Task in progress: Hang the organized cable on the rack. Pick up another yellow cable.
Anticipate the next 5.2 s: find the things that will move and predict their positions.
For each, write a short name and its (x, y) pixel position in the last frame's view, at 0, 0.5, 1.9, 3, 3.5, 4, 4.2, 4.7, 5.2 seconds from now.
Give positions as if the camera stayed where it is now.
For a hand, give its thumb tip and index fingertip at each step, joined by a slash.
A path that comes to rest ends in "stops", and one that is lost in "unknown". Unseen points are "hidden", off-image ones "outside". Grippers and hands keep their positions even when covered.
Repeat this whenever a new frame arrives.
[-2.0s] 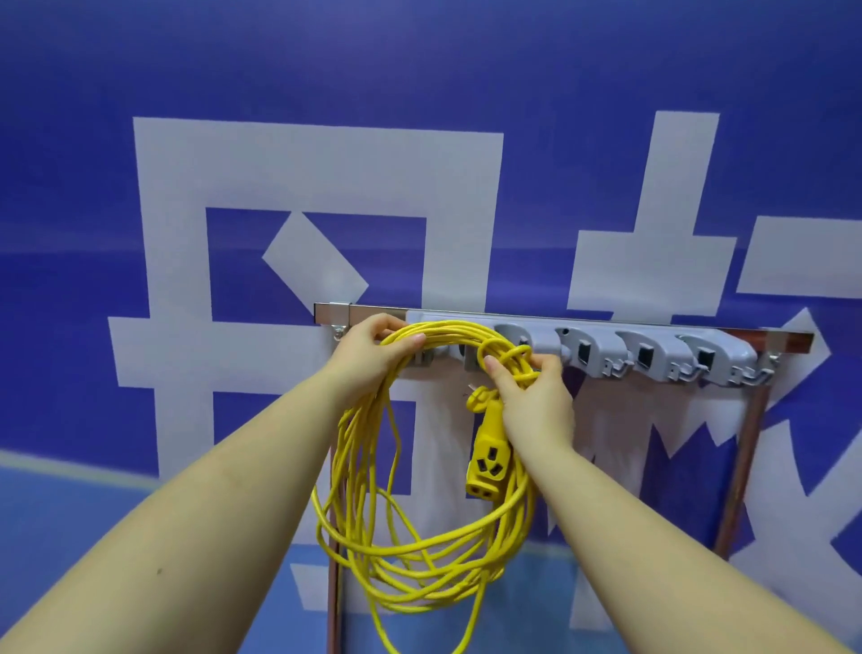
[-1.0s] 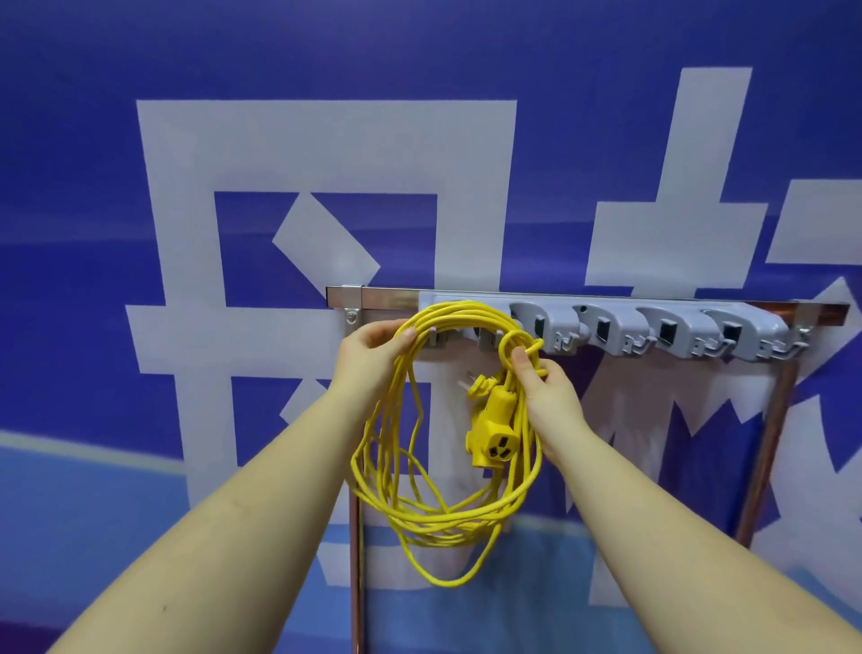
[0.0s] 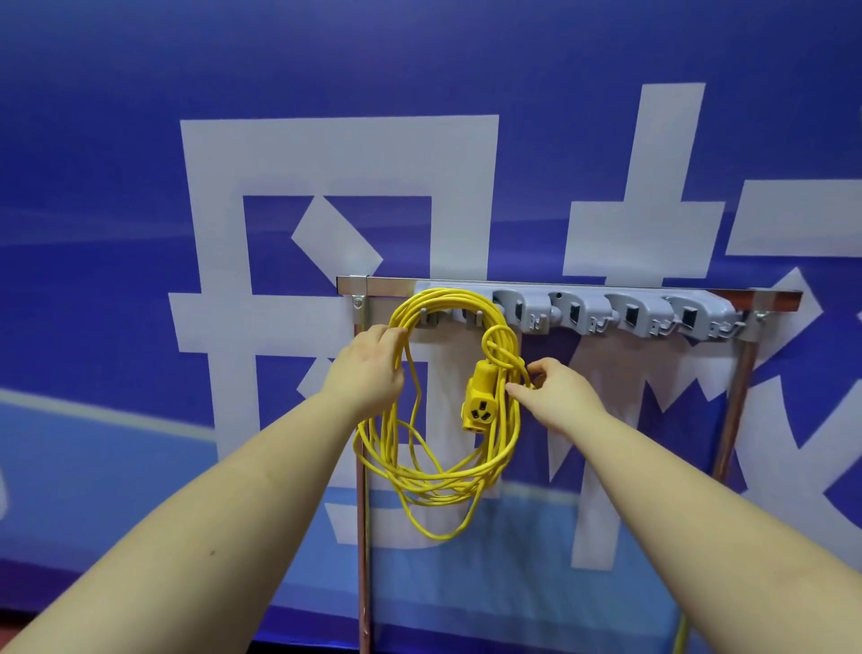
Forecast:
coiled yellow extension cord: (442, 407) (421, 466) stops
left hand: (402, 356)/(404, 320) (435, 391)/(432, 346) (650, 604)/(638, 547) outside outside outside outside outside outside
right hand: (504, 381)/(529, 363) (481, 413)/(503, 350) (668, 620)/(672, 535) outside outside outside outside outside outside

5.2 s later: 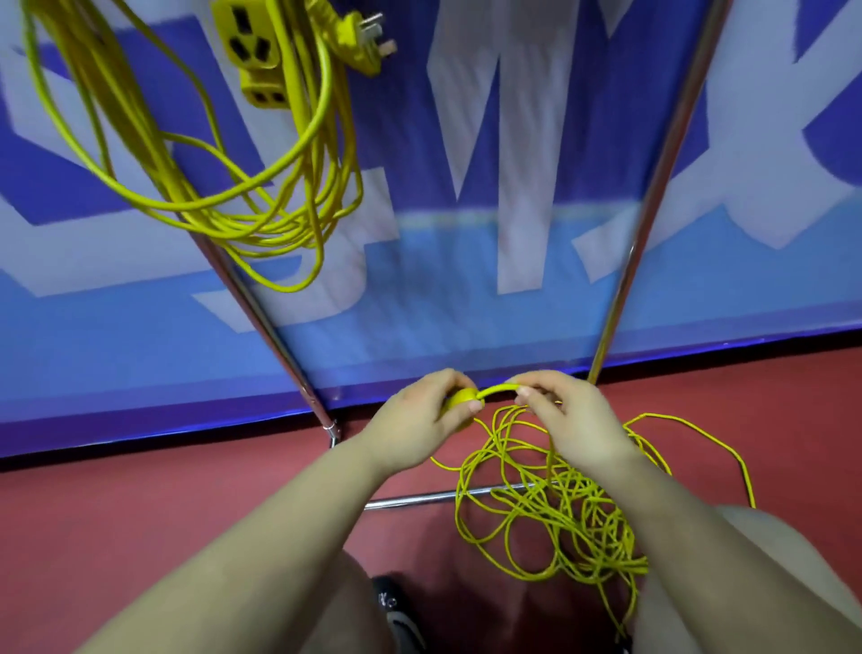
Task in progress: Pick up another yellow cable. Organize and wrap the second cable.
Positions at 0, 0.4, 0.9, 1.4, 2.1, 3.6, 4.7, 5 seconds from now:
loose tangled yellow extension cord: (555, 496) (512, 477) (492, 466) (489, 465) (503, 475) (501, 480) (485, 505) (491, 519)
left hand: (481, 403)/(475, 399) (443, 420)/(432, 413) (391, 375)/(383, 381) (386, 412)/(382, 416) (374, 355)/(380, 375) (402, 395)/(406, 395) (387, 411)/(399, 416) (412, 412)/(435, 420)
right hand: (519, 391)/(505, 383) (465, 399)/(449, 396) (464, 436)/(471, 443) (469, 372)/(463, 378) (491, 441)/(498, 441) (468, 487)/(468, 485) (444, 486)/(434, 484) (462, 449)/(454, 451)

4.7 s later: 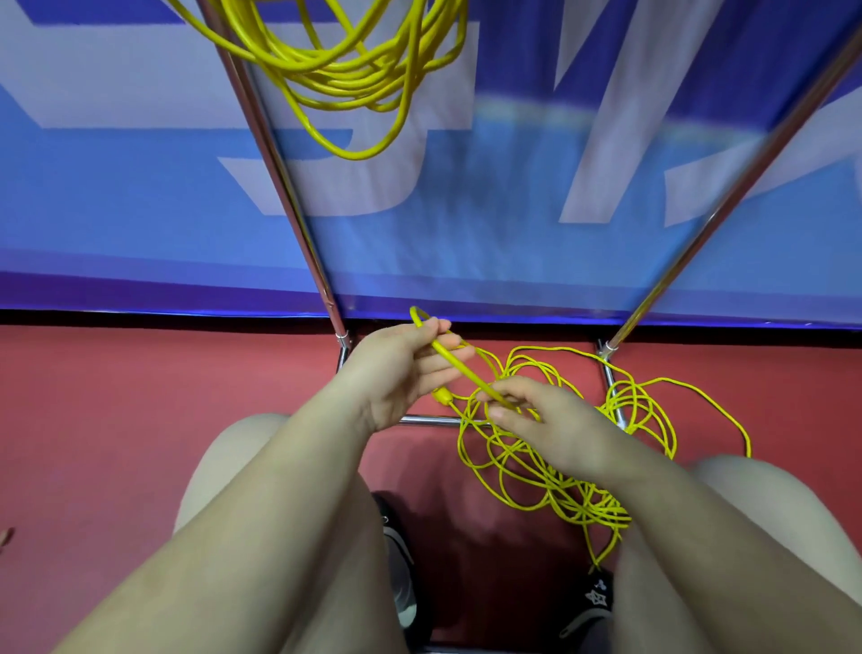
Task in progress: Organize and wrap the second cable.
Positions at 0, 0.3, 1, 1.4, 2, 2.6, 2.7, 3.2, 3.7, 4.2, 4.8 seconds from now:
left hand: (438, 321)/(453, 327) (462, 328)/(484, 341) (469, 349)/(465, 360) (452, 330)/(467, 331) (477, 353)/(480, 362) (458, 329)/(475, 328) (480, 363)/(495, 347) (485, 345)/(490, 361) (457, 311)/(480, 319) (505, 376)/(507, 393) (446, 311)/(465, 327)
right hand: (487, 409)/(475, 405) (512, 374)/(505, 375) (492, 405)/(488, 400) (500, 372)/(497, 368) (499, 388)/(493, 371) (501, 366)/(505, 369) (519, 346)/(518, 356) (507, 357)/(499, 355) (500, 376)/(503, 379) (541, 328)/(527, 332) (503, 392)/(502, 388)

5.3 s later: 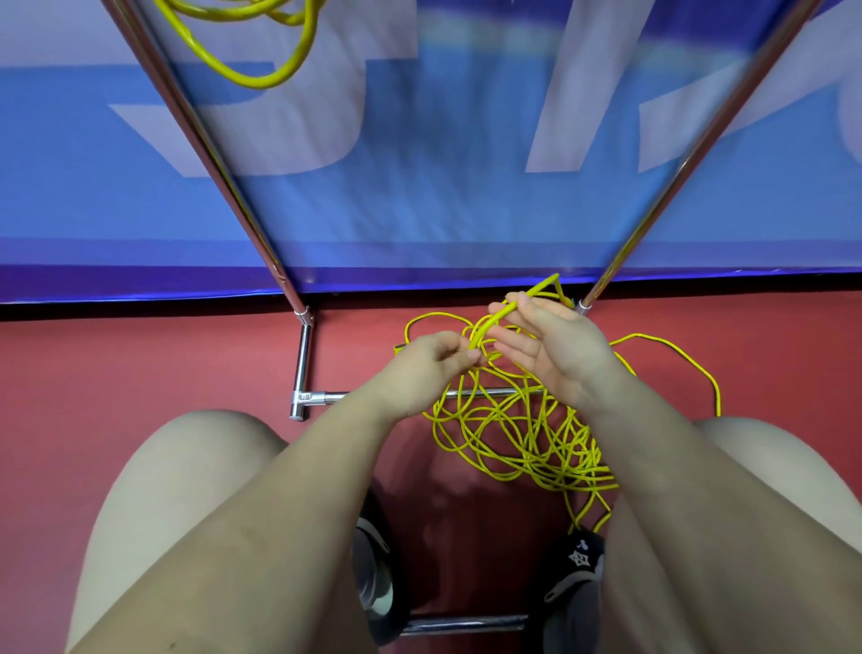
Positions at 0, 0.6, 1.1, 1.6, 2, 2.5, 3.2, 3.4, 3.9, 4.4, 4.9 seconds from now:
left hand: (479, 349)/(484, 363) (422, 280)/(440, 300) (503, 370)/(505, 377) (438, 291)/(455, 308) (411, 270)/(434, 286) (456, 314)/(469, 342) (444, 307)/(473, 327) (498, 344)/(502, 368) (410, 286)/(426, 301) (463, 324)/(476, 337) (444, 304)/(450, 308)
right hand: (514, 292)/(503, 295) (472, 366)/(474, 357) (527, 295)/(516, 311) (484, 346)/(491, 374) (484, 335)/(485, 352) (516, 294)/(494, 299) (485, 326)/(479, 340) (512, 305)/(499, 317) (460, 350)/(461, 381) (517, 295)/(507, 308) (455, 356)/(454, 366)

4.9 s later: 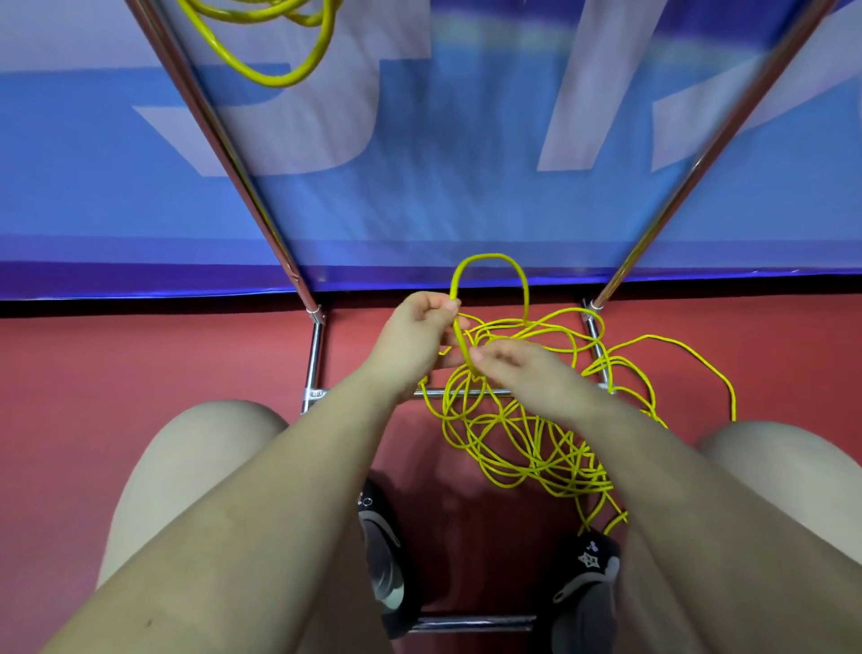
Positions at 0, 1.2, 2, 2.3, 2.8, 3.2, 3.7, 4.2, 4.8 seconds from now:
left hand: (455, 300)/(461, 305) (433, 293)/(448, 295) (491, 350)/(489, 363) (474, 331)/(476, 342) (434, 287)/(446, 294) (491, 353)/(492, 344) (455, 300)/(454, 304) (459, 311)/(469, 310) (454, 302)/(463, 320)
right hand: (465, 352)/(465, 362) (463, 371)/(461, 368) (537, 286)/(521, 301) (514, 299)/(501, 304) (464, 365)/(482, 377) (533, 290)/(514, 300) (492, 377)/(488, 353) (497, 325)/(491, 327) (478, 365)/(476, 358)

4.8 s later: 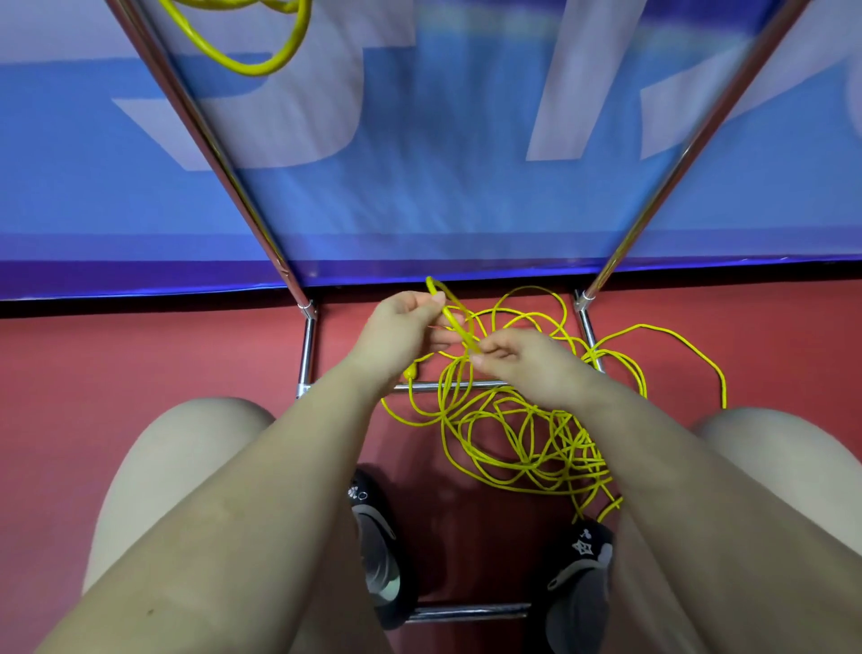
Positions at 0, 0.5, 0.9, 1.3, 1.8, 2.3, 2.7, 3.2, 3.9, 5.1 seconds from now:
left hand: (443, 295)/(452, 312) (442, 286)/(462, 290) (466, 325)/(480, 329) (424, 284)/(438, 281) (467, 324)/(483, 322) (455, 304)/(462, 306) (430, 283)/(444, 280) (482, 327)/(491, 337) (429, 283)/(434, 288) (450, 301)/(462, 296)
right hand: (468, 357)/(466, 350) (483, 307)/(479, 313) (518, 274)/(501, 280) (466, 363)/(465, 353) (508, 292)/(495, 300) (480, 308)/(475, 320) (465, 356)/(472, 356) (531, 275)/(519, 282) (462, 377)/(472, 373) (474, 322)/(480, 327)

